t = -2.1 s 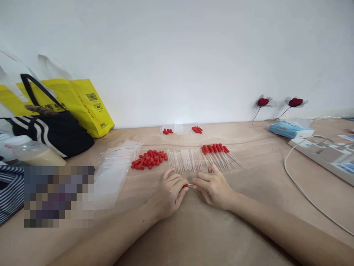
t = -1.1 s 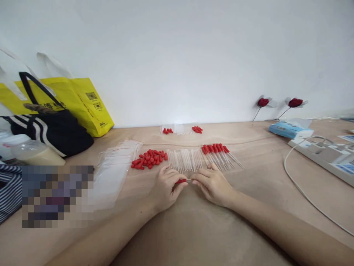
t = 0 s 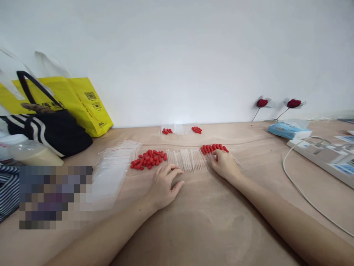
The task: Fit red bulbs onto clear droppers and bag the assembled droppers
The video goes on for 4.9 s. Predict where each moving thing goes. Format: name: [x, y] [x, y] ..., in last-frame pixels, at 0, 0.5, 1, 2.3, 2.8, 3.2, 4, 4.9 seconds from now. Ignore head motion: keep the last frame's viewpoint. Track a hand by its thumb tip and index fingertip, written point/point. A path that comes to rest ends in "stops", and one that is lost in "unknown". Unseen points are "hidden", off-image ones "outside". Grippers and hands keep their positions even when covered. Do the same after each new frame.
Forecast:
red rubber bulb: hidden hidden hidden [156, 156] [183, 183] [184, 180] [182, 182] [182, 188]
clear dropper tube: hidden hidden hidden [198, 167] [203, 168] [196, 181] [193, 182] [194, 185]
left hand: [180, 181]/[183, 175] [160, 160]/[156, 161] [152, 158]/[149, 158] [158, 156]/[160, 155] [179, 186]/[187, 184] [184, 181]/[187, 184] [186, 182]/[188, 183] [187, 189]/[188, 189]
right hand: [212, 156]/[211, 157] [204, 157]/[208, 160] [204, 156]/[206, 159] [206, 174]/[198, 170] [209, 174]/[201, 167] [202, 183]/[195, 181] [202, 184]/[191, 183] [197, 186]/[193, 186]

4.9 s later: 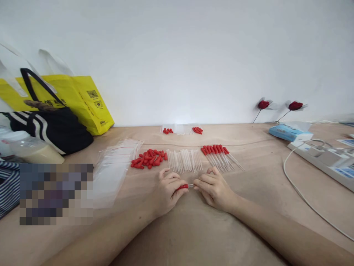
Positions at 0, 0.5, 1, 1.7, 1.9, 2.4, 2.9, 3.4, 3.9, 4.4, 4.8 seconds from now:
red rubber bulb: [183, 188] [184, 188] [184, 192] [201, 148] stops
clear dropper tube: [194, 185] [193, 186] [193, 187] [207, 157] [206, 158] hidden hidden hidden [206, 162] stops
red rubber bulb: hidden hidden hidden hidden hidden hidden [153, 163] [185, 184] [187, 183] [183, 180] [182, 182]
clear dropper tube: hidden hidden hidden hidden hidden hidden hidden [200, 166] [197, 179] [194, 181] [192, 185]
left hand: [187, 189]/[187, 189] [187, 188]/[188, 191] [187, 188]/[189, 191] [175, 174]/[176, 167] [176, 175]/[176, 171] [173, 169]/[169, 162] [159, 162]/[154, 161] [184, 189]/[183, 186] [186, 183]/[190, 184] [184, 181]/[188, 181] [184, 182]/[186, 185]
right hand: [197, 186]/[193, 186] [195, 187]/[191, 188] [195, 188]/[190, 188] [204, 156]/[204, 156] [204, 157]/[204, 157] [195, 156]/[199, 158] [193, 158]/[195, 160] [199, 166]/[198, 168] [205, 182]/[196, 179] [200, 186]/[194, 184] [200, 189]/[191, 187]

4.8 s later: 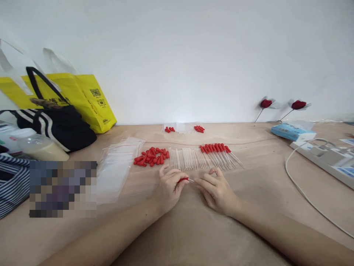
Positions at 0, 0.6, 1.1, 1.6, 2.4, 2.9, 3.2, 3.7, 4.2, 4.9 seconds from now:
red rubber bulb: [184, 180] [187, 182] [185, 186] [185, 184] [202, 149] stops
clear dropper tube: [194, 182] [195, 182] [195, 184] [195, 184] [207, 158] hidden hidden hidden [207, 159] [207, 159]
red rubber bulb: hidden hidden hidden hidden hidden hidden hidden [161, 160] [175, 166] [185, 180]
clear dropper tube: hidden hidden hidden hidden hidden hidden hidden hidden [199, 167] [199, 175]
left hand: [186, 179]/[188, 182] [191, 183]/[191, 183] [191, 186]/[189, 188] [190, 184]/[189, 186] [179, 174]/[180, 173] [174, 167]/[173, 167] [164, 162]/[159, 158] [163, 159]/[160, 161] [172, 169]/[172, 169] [186, 182]/[188, 182]
right hand: [202, 186]/[193, 184] [202, 183]/[194, 183] [201, 186]/[197, 187] [199, 185]/[195, 186] [209, 154]/[210, 153] [207, 153]/[208, 154] [204, 155]/[206, 159] [202, 155]/[205, 159] [204, 171]/[206, 174] [206, 178]/[197, 172]

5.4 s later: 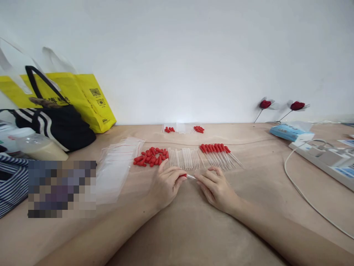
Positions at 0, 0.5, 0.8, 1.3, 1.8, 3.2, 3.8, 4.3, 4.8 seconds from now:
red rubber bulb: [183, 176] [186, 181] [187, 184] [185, 179] [198, 153] [200, 149] stops
clear dropper tube: [194, 178] [194, 181] [194, 184] [196, 181] [206, 161] hidden hidden [204, 159] [204, 159]
red rubber bulb: hidden hidden hidden hidden hidden [159, 161] [178, 164] [187, 185] [185, 178]
clear dropper tube: hidden hidden hidden hidden hidden hidden hidden [203, 169] [197, 177]
left hand: [185, 177]/[187, 177] [186, 181]/[189, 184] [189, 185]/[190, 188] [186, 182]/[187, 182] [181, 176]/[181, 165] [164, 161]/[159, 159] [176, 167]/[173, 169] [185, 186]/[191, 181] [185, 180]/[188, 179]
right hand: [201, 183]/[193, 177] [205, 183]/[194, 182] [202, 185]/[193, 185] [201, 181]/[195, 180] [207, 163]/[202, 162] [201, 157]/[204, 160] [202, 157]/[204, 160] [211, 176]/[201, 171] [203, 180]/[199, 179]

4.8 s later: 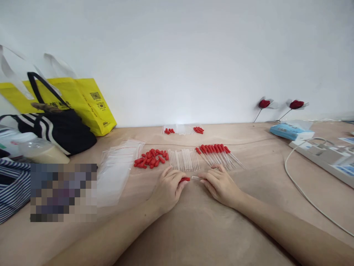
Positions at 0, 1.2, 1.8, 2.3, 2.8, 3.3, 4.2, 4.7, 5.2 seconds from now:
red rubber bulb: [185, 180] [188, 187] [186, 188] [187, 172] [198, 150] stops
clear dropper tube: [197, 178] [195, 186] [195, 187] [197, 174] [204, 158] [202, 157] hidden hidden hidden
red rubber bulb: hidden hidden hidden hidden hidden hidden [162, 160] [158, 156] [187, 186]
left hand: [185, 181]/[188, 181] [191, 188]/[192, 190] [191, 188]/[191, 190] [185, 177]/[184, 164] [183, 179]/[183, 165] [184, 180]/[185, 168] [167, 161]/[163, 158] [165, 158]/[165, 159] [186, 190]/[190, 194]
right hand: [204, 181]/[200, 180] [203, 187]/[195, 188] [200, 187]/[194, 189] [201, 175]/[195, 174] [205, 156]/[206, 161] [203, 154]/[205, 156] [198, 157]/[201, 161] [197, 156]/[200, 160] [204, 165]/[198, 162]

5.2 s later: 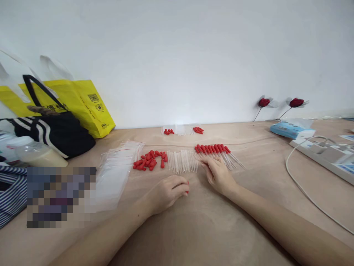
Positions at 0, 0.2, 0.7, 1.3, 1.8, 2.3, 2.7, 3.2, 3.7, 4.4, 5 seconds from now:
red rubber bulb: [187, 188] [187, 188] [182, 180] [181, 179] [184, 185] [184, 189] [184, 190] [185, 187] [192, 157] [195, 148] [195, 149]
clear dropper tube: [202, 163] [202, 174] [198, 180] [192, 182] [194, 185] [194, 188] [194, 189] [195, 187] [200, 165] [199, 158] hidden
left hand: [186, 192]/[190, 196] [180, 197]/[189, 199] [183, 182]/[186, 181] [184, 179]/[187, 180] [187, 185]/[188, 188] [188, 188]/[189, 192] [191, 193]/[190, 192] [188, 189]/[189, 190] [180, 177]/[177, 162] [178, 178]/[178, 175] [155, 151]/[156, 148]
right hand: [205, 166]/[198, 163] [212, 177]/[201, 173] [205, 181]/[197, 177] [198, 188]/[192, 183] [204, 186]/[195, 185] [203, 188]/[194, 188] [200, 189]/[194, 189] [198, 189]/[193, 188] [204, 168]/[200, 168] [200, 156]/[198, 156] [198, 157]/[200, 160]

